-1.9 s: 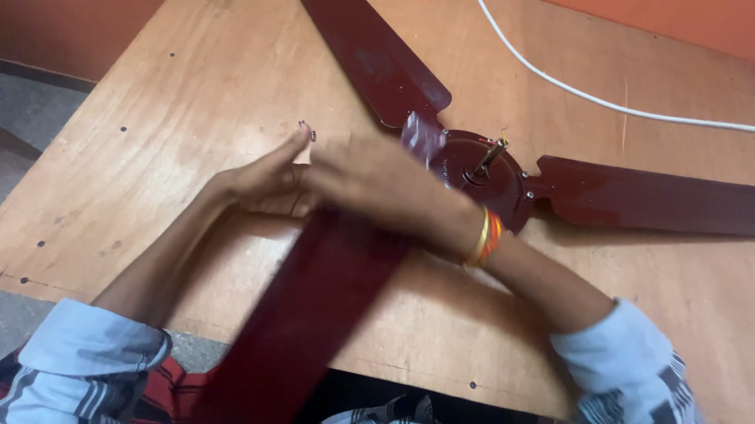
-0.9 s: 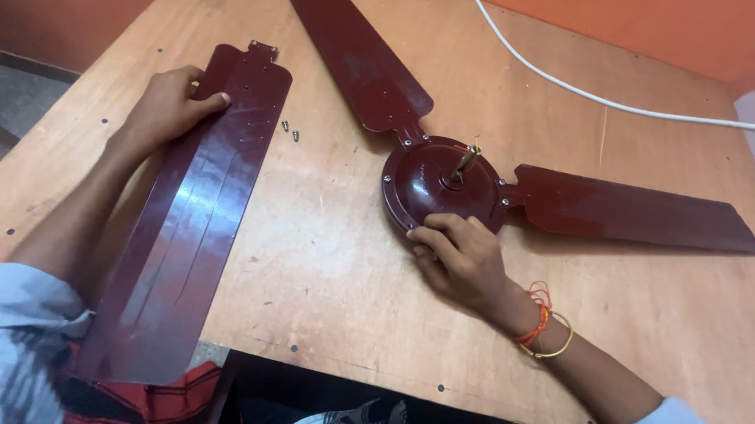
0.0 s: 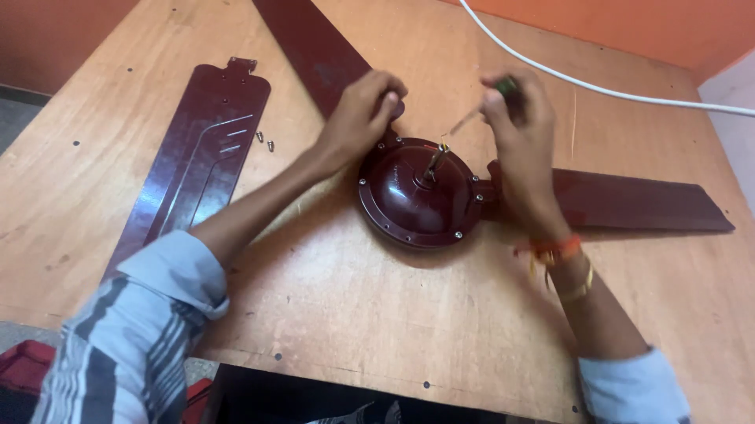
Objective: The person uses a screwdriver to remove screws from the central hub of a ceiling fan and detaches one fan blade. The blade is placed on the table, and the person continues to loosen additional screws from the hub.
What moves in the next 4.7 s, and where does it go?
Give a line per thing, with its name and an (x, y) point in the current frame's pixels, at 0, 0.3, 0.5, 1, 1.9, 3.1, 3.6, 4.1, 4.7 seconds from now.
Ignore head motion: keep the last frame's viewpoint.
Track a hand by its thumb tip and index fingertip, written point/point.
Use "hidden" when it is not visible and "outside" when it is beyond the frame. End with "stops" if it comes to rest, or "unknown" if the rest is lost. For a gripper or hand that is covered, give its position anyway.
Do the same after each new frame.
green-handled screwdriver: (486, 104) (434, 103) (429, 109) (427, 111) (423, 116) (421, 114) (425, 115) stops
small silver screw: (399, 140) (399, 140) (412, 141) (415, 146) hidden (416, 153) (415, 153) hidden hidden
left hand: (394, 94)/(398, 93) (395, 112)/(404, 106) (402, 119)/(408, 110) (412, 130)/(412, 119) (416, 136)/(415, 129) stops
right hand: (489, 96)/(490, 83) (431, 89)/(430, 83) (425, 102)/(427, 96) (419, 106)/(420, 99) (423, 108)/(418, 108) (427, 110)/(424, 93) (431, 107)/(424, 96) (429, 110)/(427, 87) (428, 106)/(426, 86)

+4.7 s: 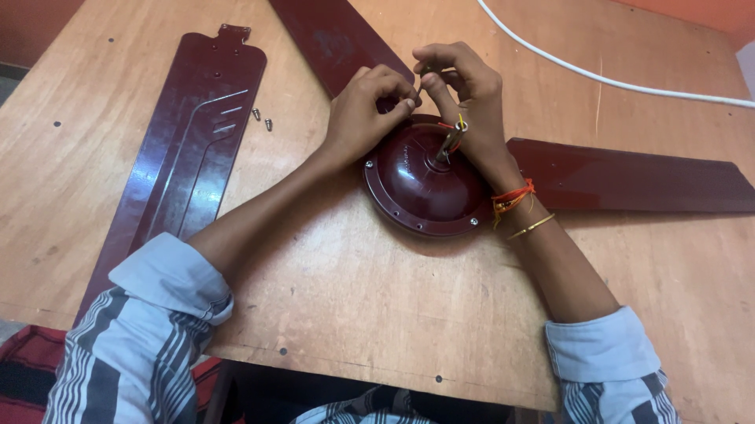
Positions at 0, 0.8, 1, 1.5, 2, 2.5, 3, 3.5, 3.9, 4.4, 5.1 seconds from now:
green-handled screwdriver: (422, 81) (421, 81) (422, 81) (422, 82) (418, 86) (416, 82) (415, 87) (415, 95) (419, 83) (423, 83) (417, 87)
left hand: (412, 104)/(410, 101) (411, 108)/(411, 97) (411, 107)/(412, 98) (410, 107)/(412, 103) (410, 114)/(403, 104) (407, 113)/(404, 104) (399, 118)/(406, 107) (405, 116)/(399, 100) (407, 115)/(403, 97) (403, 117)/(405, 108) (409, 115)/(409, 96)
right hand: (422, 74)/(419, 51) (423, 82)/(407, 61) (421, 75)/(404, 57) (419, 75)/(424, 65) (423, 77)/(403, 80) (416, 79)/(417, 68) (420, 81)/(409, 79) (419, 78)/(401, 82) (418, 78)/(412, 63) (428, 71)/(425, 58) (411, 89)/(409, 66)

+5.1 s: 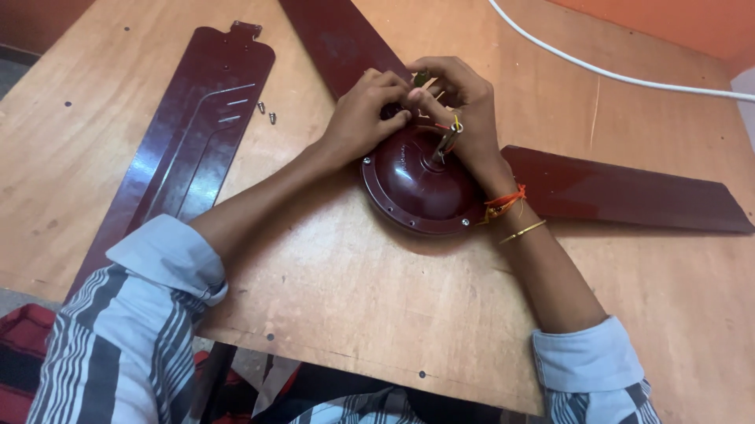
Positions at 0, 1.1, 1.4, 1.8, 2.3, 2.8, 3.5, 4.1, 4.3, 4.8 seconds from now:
left hand: (411, 116)/(411, 97) (410, 113)/(409, 107) stops
right hand: (413, 89)/(412, 66) (416, 85)/(420, 67) (427, 81)/(429, 52) (428, 80)/(424, 61) (427, 76)/(429, 57) (421, 81)/(429, 65) (431, 74)/(418, 71) (424, 82)/(430, 66) (429, 79)/(437, 58) (425, 84)/(426, 63)

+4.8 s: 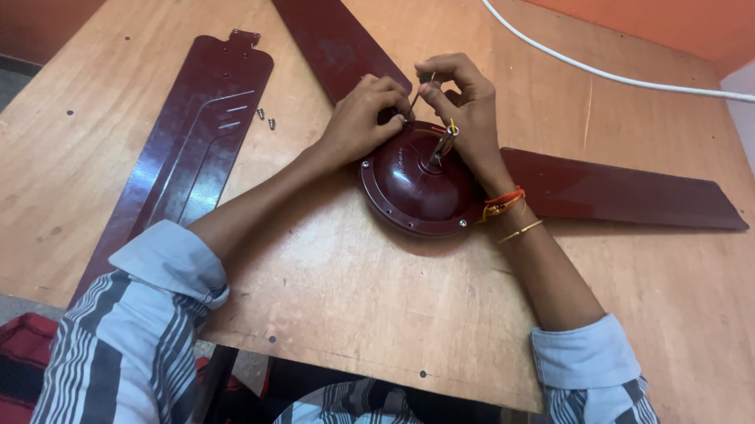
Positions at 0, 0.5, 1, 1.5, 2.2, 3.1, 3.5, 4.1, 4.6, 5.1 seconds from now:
green-handled screwdriver: (421, 90) (426, 91) (426, 88) (433, 88) (440, 88) (439, 87) (437, 88) (427, 91) (417, 95) (412, 93)
small silver screw: (407, 120) (408, 121) (409, 120) (409, 122) (406, 120) (405, 111) (353, 117) (277, 126) stops
left hand: (403, 122)/(406, 116) (404, 123)/(406, 117) (411, 122)/(402, 116) (407, 122)/(406, 117) (404, 121)/(406, 118) (405, 111)/(399, 105) (354, 112)/(349, 105) (310, 94)/(293, 89) (388, 94)/(393, 96) (396, 111)/(398, 113)
right hand: (421, 89)/(421, 68) (432, 82)/(427, 73) (432, 84)/(429, 66) (440, 74)/(440, 61) (448, 68)/(448, 58) (447, 68)/(449, 58) (442, 70)/(444, 60) (423, 83)/(425, 69) (410, 95)/(411, 78) (405, 94)/(402, 73)

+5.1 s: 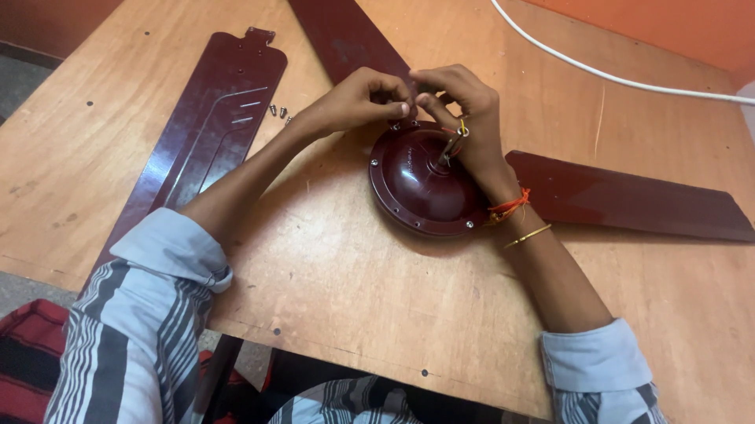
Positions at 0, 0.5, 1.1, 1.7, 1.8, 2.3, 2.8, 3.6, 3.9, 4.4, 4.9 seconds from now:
green-handled screwdriver: (425, 94) (415, 91) (413, 93) (414, 91) (412, 89) (410, 97) (413, 101) (413, 104) (415, 107) (418, 103) (423, 100)
right hand: (418, 95)/(415, 74) (409, 89)/(413, 80) (409, 94)/(406, 86) (415, 85)/(420, 71) (416, 76)/(431, 87) (401, 86)/(443, 112) (406, 88)/(419, 113) (411, 93)/(430, 103) (411, 109)/(434, 98) (414, 97)/(426, 92) (422, 97)/(424, 90)

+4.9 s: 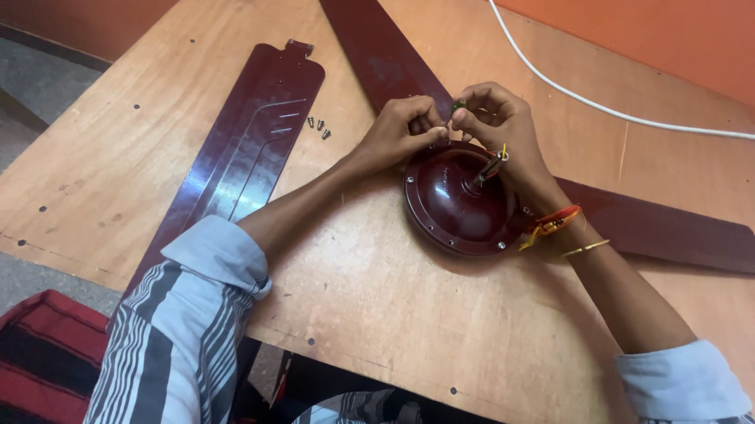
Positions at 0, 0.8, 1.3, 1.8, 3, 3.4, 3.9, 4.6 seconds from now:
green-handled screwdriver: (455, 115) (459, 119) (450, 120) (448, 121) (467, 125) (467, 131) hidden hidden
left hand: (445, 133)/(432, 132) (450, 131)/(457, 133) (443, 128)/(450, 129) (443, 125)/(452, 127) (436, 107)/(452, 115) (442, 123)/(452, 124) (433, 145)/(445, 142) (436, 145)/(441, 135)
right hand: (455, 112)/(457, 105) (460, 109)/(483, 133) (444, 108)/(471, 135) (447, 111)/(460, 134) (454, 132)/(476, 136) (456, 140)/(477, 141) (458, 158)/(467, 151) (456, 168)/(448, 152)

